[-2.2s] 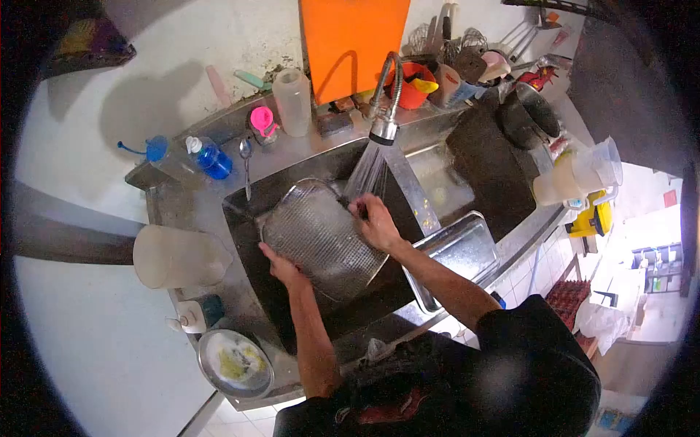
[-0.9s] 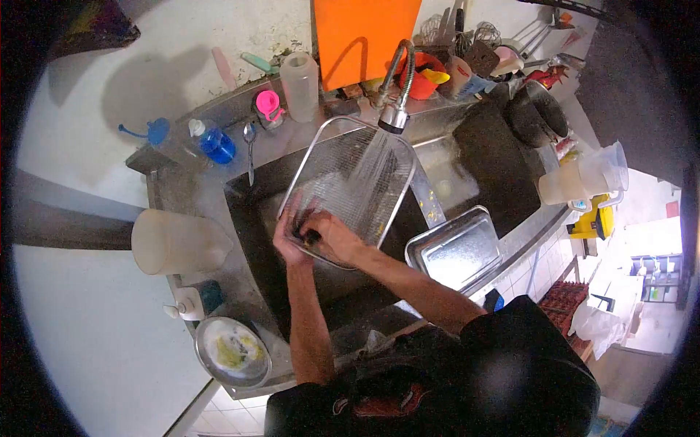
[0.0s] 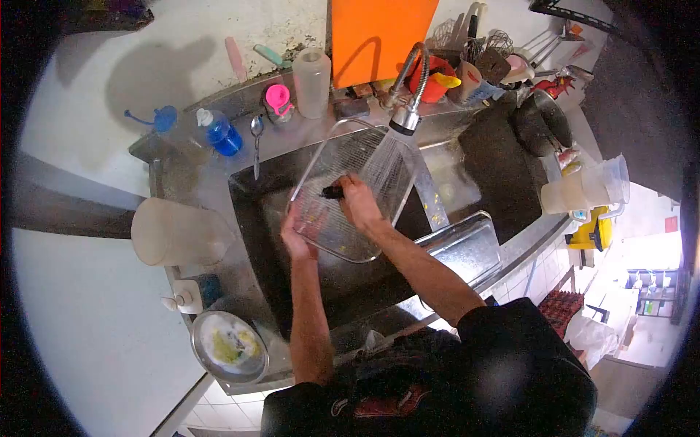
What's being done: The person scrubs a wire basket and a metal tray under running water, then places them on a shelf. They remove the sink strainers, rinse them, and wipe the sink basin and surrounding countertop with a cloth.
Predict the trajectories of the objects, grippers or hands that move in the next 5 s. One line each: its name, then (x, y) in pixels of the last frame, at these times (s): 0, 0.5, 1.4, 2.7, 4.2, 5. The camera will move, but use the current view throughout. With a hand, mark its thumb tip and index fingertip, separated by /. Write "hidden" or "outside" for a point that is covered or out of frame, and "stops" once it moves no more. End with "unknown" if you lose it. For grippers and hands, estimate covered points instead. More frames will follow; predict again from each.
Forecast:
wire mesh basket: (353, 189) (352, 200) (332, 191) (345, 220) (354, 224) (312, 201)
black scouring pad: (332, 192) (320, 221) (360, 201) (388, 175) (318, 192) (356, 200)
left hand: (292, 207)/(300, 192) (292, 217)/(295, 201) (287, 218)/(281, 202) (306, 261)/(296, 245) (276, 215)/(289, 205) (245, 223)/(246, 210)
right hand: (338, 206)/(331, 198) (334, 227)/(323, 221) (370, 216)/(363, 208) (381, 182)/(380, 166) (317, 195)/(315, 185) (371, 208)/(367, 205)

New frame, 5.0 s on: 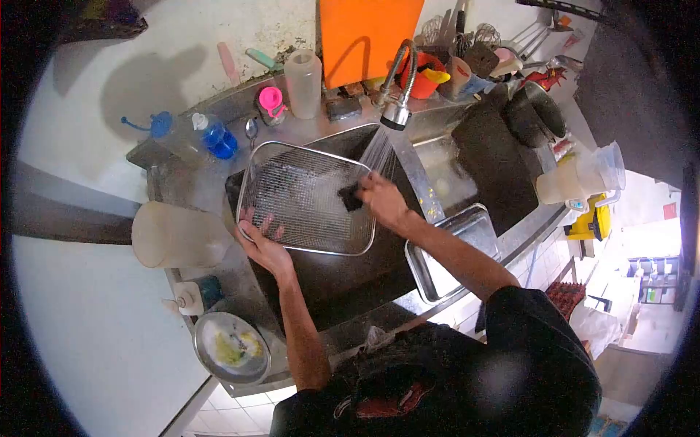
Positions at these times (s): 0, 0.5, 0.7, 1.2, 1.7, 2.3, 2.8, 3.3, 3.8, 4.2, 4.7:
wire mesh basket: (307, 199) (311, 229) (304, 230) (343, 204) (336, 212) (325, 214) (343, 190) (348, 190) (321, 200) (327, 201) (357, 197)
black scouring pad: (351, 197) (275, 297) (228, 347) stops
left hand: (242, 223)/(244, 210) (260, 260)/(256, 254) (260, 271)/(262, 253) (335, 239)/(300, 223) (252, 242)/(281, 214) (278, 202)/(287, 200) (244, 215)/(259, 208) (264, 234)/(301, 215) (258, 213)/(283, 227) (251, 218)/(277, 224) (284, 220)/(297, 202)
right hand: (367, 205)/(362, 201) (276, 305)/(262, 294) (259, 306)/(255, 292) (398, 174)/(384, 176) (387, 168)/(381, 177) (353, 186)/(365, 145) (394, 157)/(388, 160) (411, 162)/(393, 168) (342, 178)/(360, 147) (376, 152)/(375, 157) (415, 146)/(399, 151)

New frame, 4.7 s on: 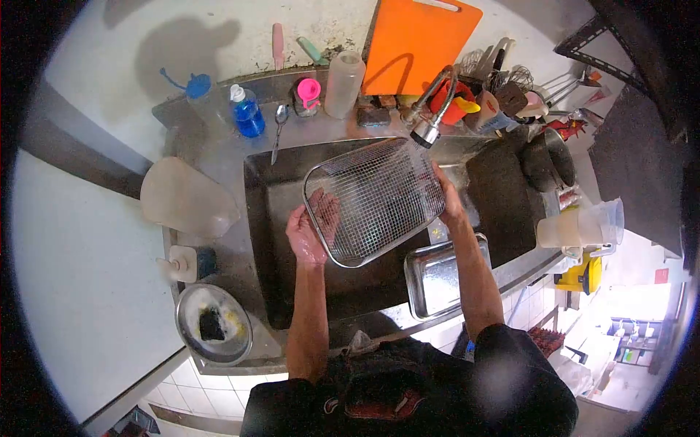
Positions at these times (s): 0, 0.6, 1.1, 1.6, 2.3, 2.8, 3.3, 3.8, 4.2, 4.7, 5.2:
wire mesh basket: (374, 201) (365, 204) (362, 208) (361, 215) (358, 205) (355, 197) (366, 198) (352, 184) (370, 185) (399, 231) (459, 274)
left hand: (300, 207)/(317, 193) (312, 208)/(322, 196) (321, 205)/(327, 204) (323, 210)/(339, 213) (319, 223)/(311, 204) (310, 219)/(309, 212) (273, 244)/(261, 241) (286, 213)/(311, 210) (297, 222)/(306, 221) (330, 235)/(343, 234) (423, 274)/(415, 275)
right hand: (437, 166)/(419, 167) (428, 167)/(412, 167) (424, 171)/(408, 173) (422, 172)/(408, 172) (431, 167)/(412, 170) (431, 165)/(411, 171) (433, 170)/(419, 167) (413, 169)/(401, 176) (430, 179)/(412, 175) (461, 208)/(450, 205) (500, 250)/(492, 250)

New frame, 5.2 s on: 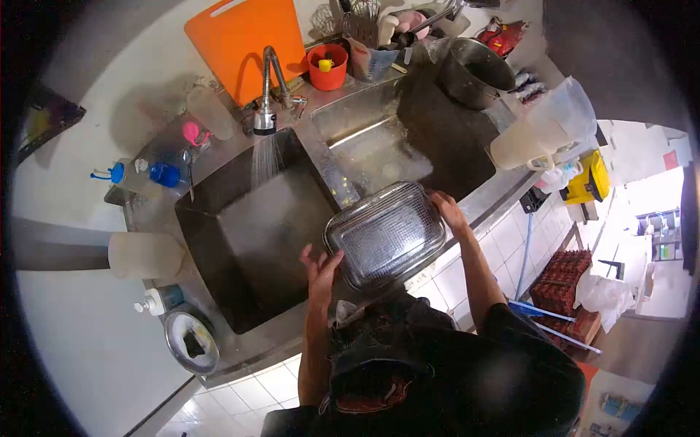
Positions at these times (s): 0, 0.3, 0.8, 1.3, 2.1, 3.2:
wire mesh basket: (385, 236) (365, 228) (313, 223) (284, 301) (218, 296) (293, 254)
rectangular metal tray: (387, 233) (361, 225) (300, 209) (262, 258) (289, 129) (298, 240)
left hand: (332, 251)/(333, 253) (284, 248)/(298, 240) (271, 271)/(245, 244) (228, 324)/(201, 310) (195, 333)/(180, 320) (231, 253)/(232, 249)
right hand: (432, 193)/(427, 196) (421, 172)/(411, 182) (351, 156)/(336, 150) (296, 231)/(296, 220) (358, 156)/(364, 138) (350, 234)/(343, 210)

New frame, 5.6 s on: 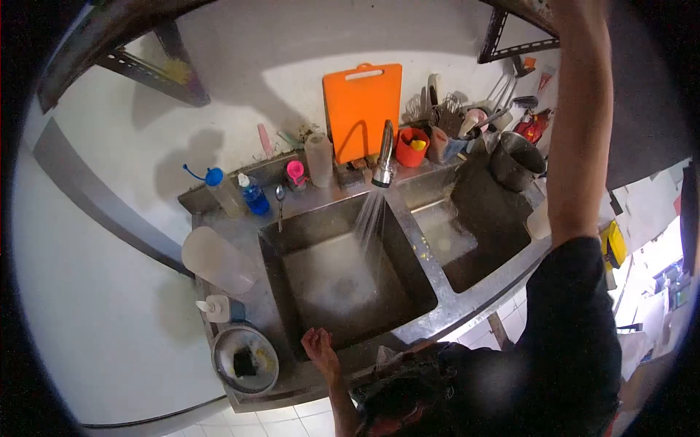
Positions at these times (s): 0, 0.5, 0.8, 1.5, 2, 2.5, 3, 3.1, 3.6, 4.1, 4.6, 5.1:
round sink strainer: (345, 288) (345, 288) (345, 288) (345, 288) (345, 288) (346, 288) (351, 274) (354, 265) (357, 256) stops
left hand: (321, 333)/(313, 330) (335, 333)/(325, 330) (332, 335)/(321, 334) (327, 329)/(319, 331) (326, 329)/(320, 333) (325, 329)/(318, 333) (326, 330)/(320, 335) (326, 329)/(320, 334) (328, 332)/(319, 335) (331, 332)/(318, 336) (409, 325)/(404, 308) (369, 330)/(352, 322)

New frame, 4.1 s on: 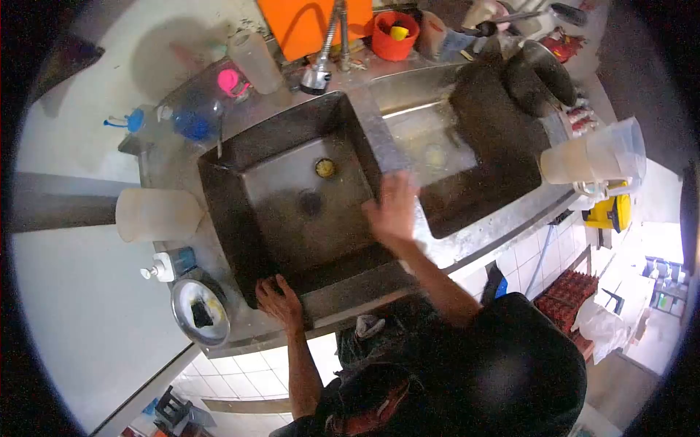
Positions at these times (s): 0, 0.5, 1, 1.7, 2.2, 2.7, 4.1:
left hand: (279, 280)/(267, 282) (366, 280)/(362, 258) (314, 289)/(293, 279) (359, 257)/(336, 238) (326, 259)/(328, 254) (347, 283)/(347, 277) (343, 291)/(342, 283)
right hand: (374, 198)/(390, 174) (373, 229)/(371, 221) (400, 94)/(404, 82) (327, 268)/(328, 238) (324, 287)/(327, 267) (325, 286)/(332, 259) (333, 294)/(334, 280)

